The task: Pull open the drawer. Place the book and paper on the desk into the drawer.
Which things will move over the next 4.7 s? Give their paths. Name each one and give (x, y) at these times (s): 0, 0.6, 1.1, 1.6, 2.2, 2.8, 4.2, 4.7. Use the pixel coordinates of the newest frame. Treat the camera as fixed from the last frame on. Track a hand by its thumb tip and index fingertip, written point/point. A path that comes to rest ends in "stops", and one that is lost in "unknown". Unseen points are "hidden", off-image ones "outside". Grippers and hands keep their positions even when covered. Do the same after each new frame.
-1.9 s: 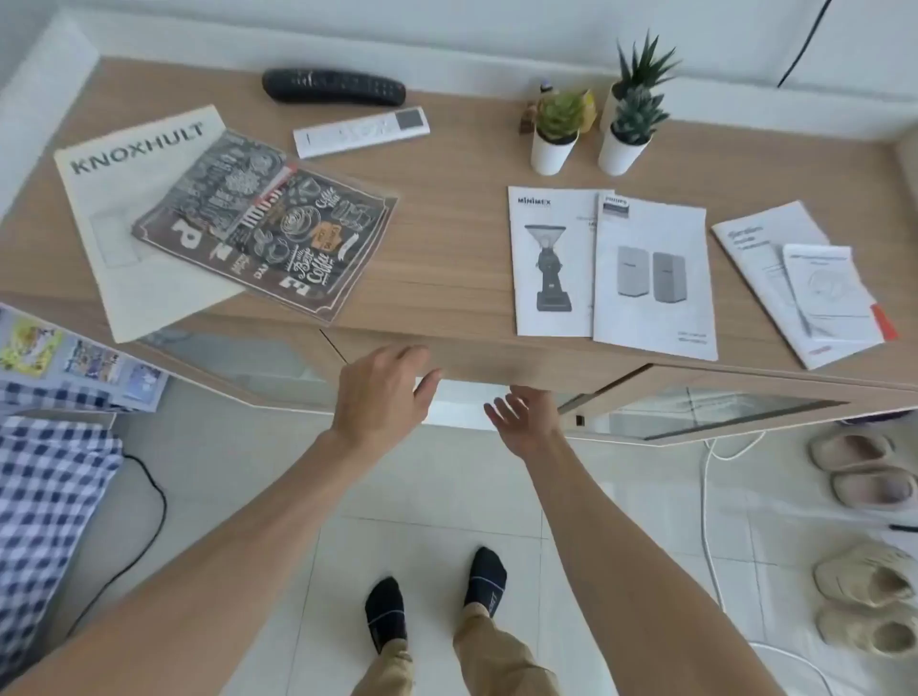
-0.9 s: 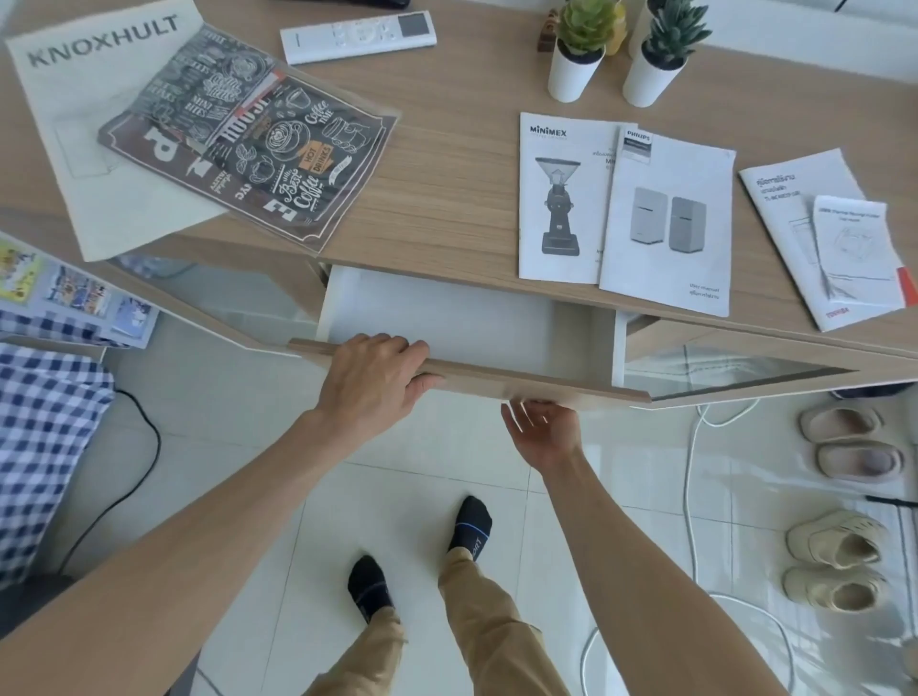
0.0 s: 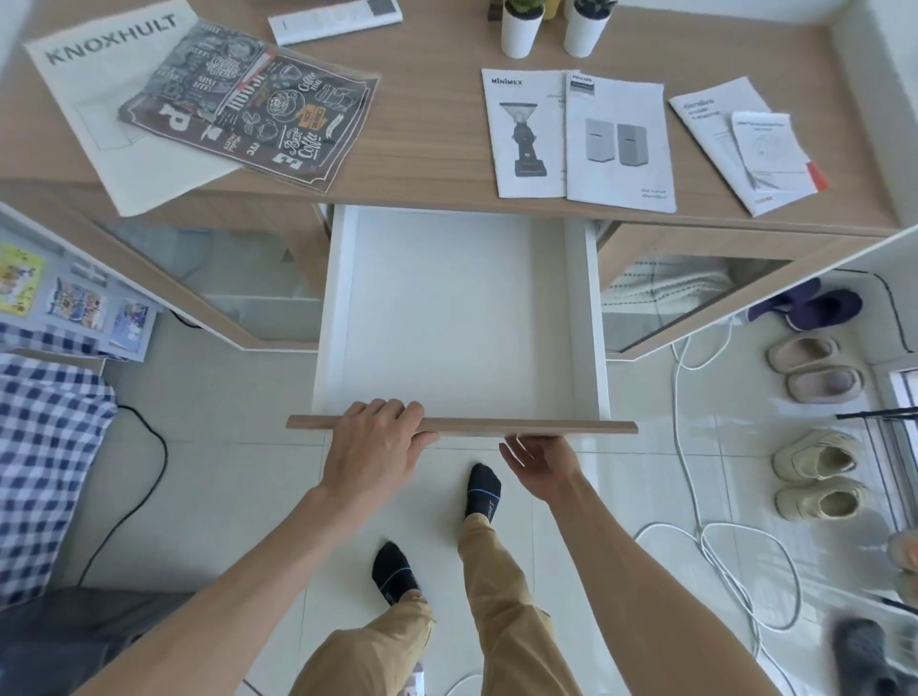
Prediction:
white KNOXHULT manual: (122, 103) (122, 103) (122, 103) (122, 103) (122, 103) (116, 123) (291, 238) (436, 343)
dark coffee-print sheet: (254, 103) (254, 103) (254, 103) (254, 103) (243, 106) (256, 147) (508, 5) (646, 69)
left hand: (430, 432)/(406, 430) (416, 412)/(400, 400) (305, 207)/(291, 206) (155, 89)/(139, 111) (120, 102)/(96, 111) (108, 151)/(62, 119) (228, 253)/(221, 228) (386, 354)/(397, 325)
right hand: (520, 452)/(520, 430) (524, 446)/(527, 442) (473, 201)/(484, 171) (400, 90)/(399, 66) (280, 77)/(287, 49) (270, 130)/(301, 77) (551, 10)/outside (678, 107)/(682, 38)

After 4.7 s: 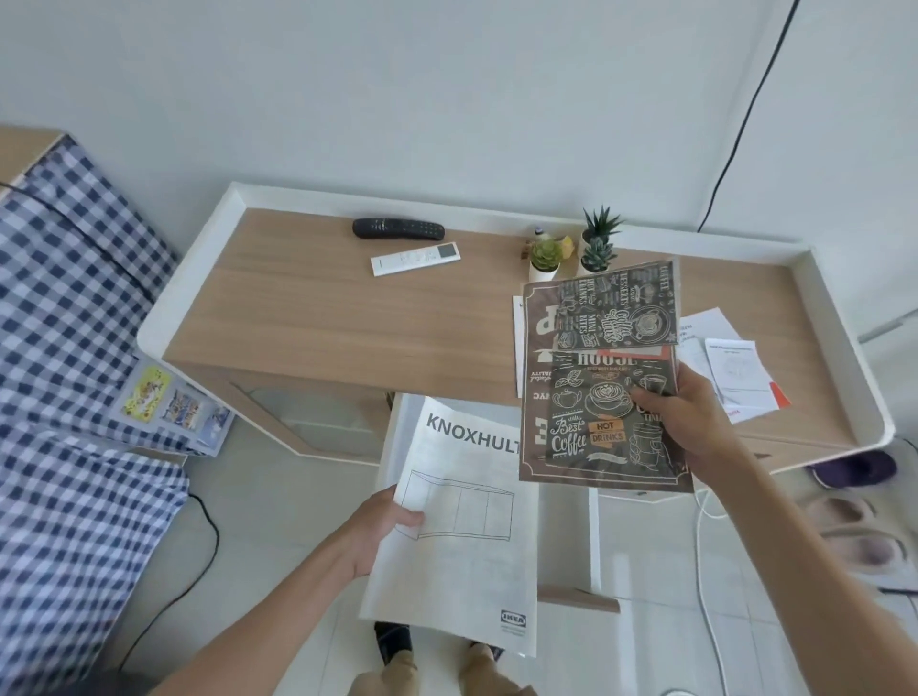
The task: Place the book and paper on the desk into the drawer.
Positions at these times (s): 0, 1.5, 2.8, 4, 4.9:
white KNOXHULT manual: (459, 517) (453, 481) (431, 412) (431, 412) hidden
dark coffee-print sheet: (602, 377) (579, 472) (465, 496) (445, 485) (450, 484)
left hand: (422, 525)/(432, 498) (432, 536)/(453, 473) (419, 485)/(427, 471) (418, 508)/(419, 473) (503, 373)/(490, 381)
right hand: (628, 394)/(624, 365) (607, 488)/(605, 465) (489, 498)/(502, 487) (481, 502)/(497, 486) (602, 407)/(610, 396)

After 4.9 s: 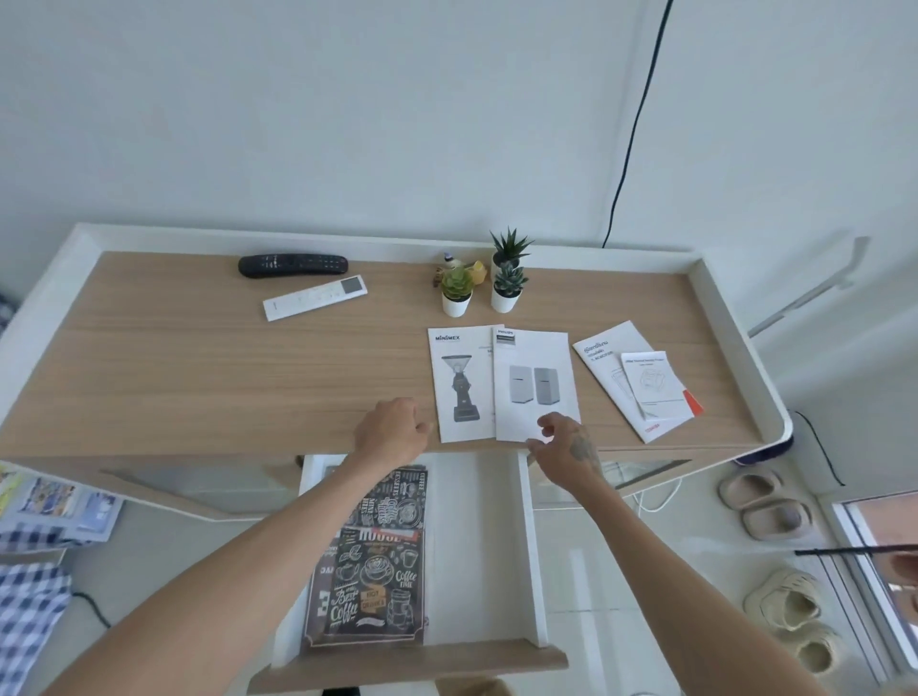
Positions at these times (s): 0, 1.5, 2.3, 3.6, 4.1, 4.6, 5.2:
Minimex grinder manual: (462, 383) (410, 437) (373, 559) (362, 560) (330, 523) (330, 523) hidden
Philips manual: (535, 385) (511, 425) (491, 555) (465, 551) (412, 566) (389, 566) (358, 566)
left hand: (424, 419)/(410, 430) (380, 443)/(367, 427) (328, 583)/(344, 558) (341, 601)/(359, 538) (385, 558)/(363, 532) (369, 572)/(354, 523) (339, 610)/(339, 549)
right hand: (530, 441)/(538, 426) (530, 419)/(539, 421) (518, 571)/(513, 547) (491, 555)/(483, 532) (441, 568)/(439, 552) (419, 577)/(430, 549) (407, 589)/(391, 572)

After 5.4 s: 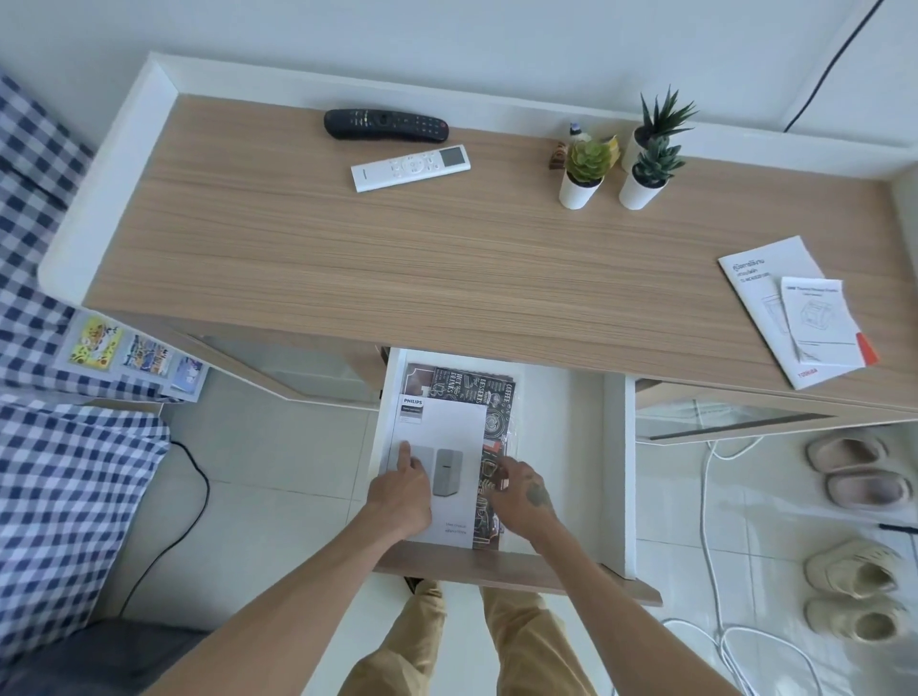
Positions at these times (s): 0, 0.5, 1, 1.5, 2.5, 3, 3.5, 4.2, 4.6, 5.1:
Philips manual: (438, 471) (448, 442) (448, 442) (448, 442) (448, 442) (448, 442) (448, 442) (448, 442) (448, 442) hidden
white manual with orange corner: (775, 309) (775, 309) (775, 309) (773, 303) (694, 316) (678, 317) (508, 402) (456, 464) (457, 466) (440, 470)
small white printer leaflet: (819, 319) (819, 319) (819, 319) (811, 322) (772, 334) (736, 349) (624, 396) (555, 450) (544, 467) (512, 471)
left hand: (417, 496)/(414, 451) (497, 421)/(480, 416) (677, 331)/(656, 323) (770, 318)/(767, 290) (680, 309)/(657, 278) (645, 311)/(646, 293) (450, 410)/(478, 374) (412, 479)/(412, 449) (417, 497)/(458, 446) (427, 496)/(429, 469)
right hand: (492, 488)/(495, 459) (593, 441)/(603, 416) (807, 353)/(821, 339) (811, 330)/(858, 307) (811, 330)/(815, 317) (781, 348)/(783, 330) (651, 409)/(650, 385) (571, 461)/(573, 440) (561, 475)/(564, 454) (531, 479)/(534, 460)

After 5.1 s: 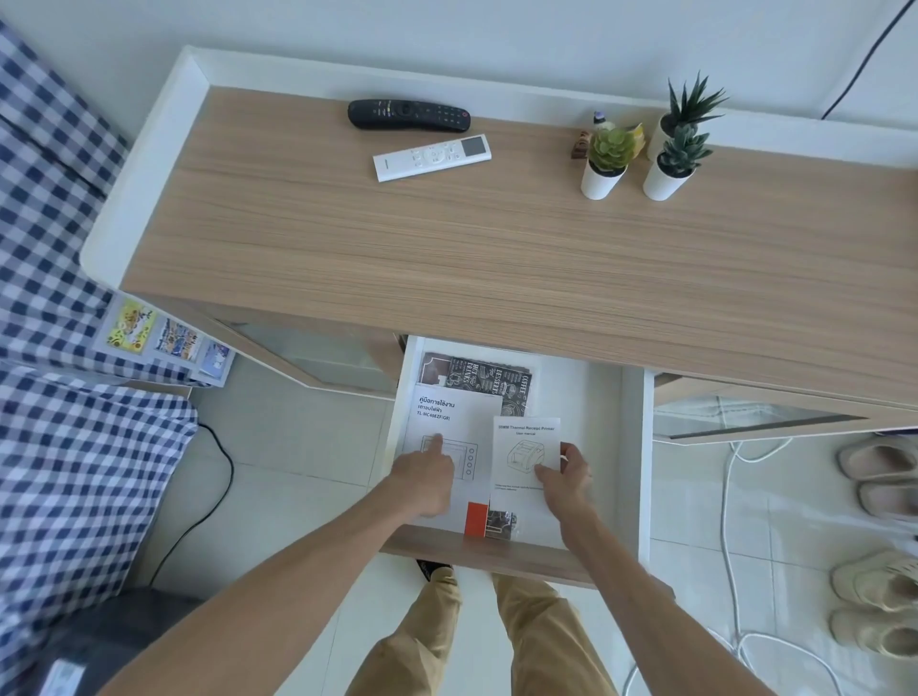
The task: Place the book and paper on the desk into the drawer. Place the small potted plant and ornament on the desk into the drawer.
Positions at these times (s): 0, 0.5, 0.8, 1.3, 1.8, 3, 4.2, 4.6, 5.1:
white manual with orange corner: (453, 458) (459, 436) stops
small white printer leaflet: (525, 462) (461, 483) (450, 488) (433, 493) (425, 476) stops
light green succulent in white pot: (607, 162) (607, 162) (607, 162) (607, 162) (607, 162) (605, 164) (560, 326) (551, 334) (554, 344)
dark green succulent in white pot: (676, 162) (676, 162) (676, 162) (676, 162) (676, 162) (675, 164) (621, 414) (599, 387) (601, 381)
left hand: (440, 482)/(443, 456) (437, 467)/(436, 423) (433, 471)/(448, 444) (424, 476)/(434, 448) (518, 348)/(516, 348) (624, 188)/(591, 179) (578, 351)/(550, 331) (568, 361)/(539, 345) (566, 371)/(542, 345)
right hand: (543, 469)/(547, 451) (487, 482)/(487, 477) (481, 483)/(478, 477) (488, 484)/(481, 473) (606, 380)/(604, 363) (639, 187)/(679, 174) (589, 431)/(621, 411) (574, 398)/(601, 395) (574, 389)/(608, 376)

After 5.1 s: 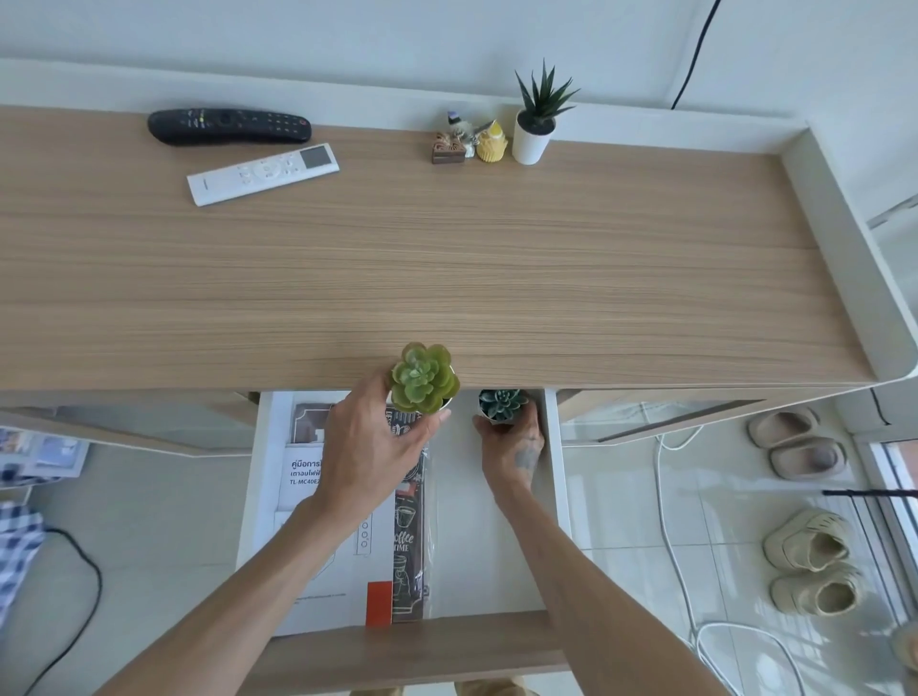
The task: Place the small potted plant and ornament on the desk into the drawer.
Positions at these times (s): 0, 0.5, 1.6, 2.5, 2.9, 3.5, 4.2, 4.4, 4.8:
light green succulent in white pot: (423, 380) (431, 445) (456, 407) stops
spiky plant in white pot: (536, 123) (536, 123) (536, 123) (536, 123) (537, 124) (561, 123) (602, 149) (615, 160) (595, 236)
small yellow ornament: (491, 142) (491, 142) (491, 142) (491, 142) (491, 142) (504, 140) (538, 133) (554, 124) (506, 242)
left hand: (445, 410)/(413, 382) (447, 468)/(423, 439) (441, 473)/(424, 455) (473, 194)/(462, 195) (483, 138)/(472, 130) (503, 148)/(495, 121) (522, 140)/(525, 125) (543, 136)/(550, 110) (497, 262)/(511, 217)
right hand: (475, 420)/(511, 399) (476, 431)/(517, 403) (479, 466)/(515, 429) (546, 215)/(563, 191) (517, 151)/(561, 134) (541, 133)/(570, 123) (579, 170)/(611, 137) (590, 181)/(624, 146) (567, 260)/(606, 220)

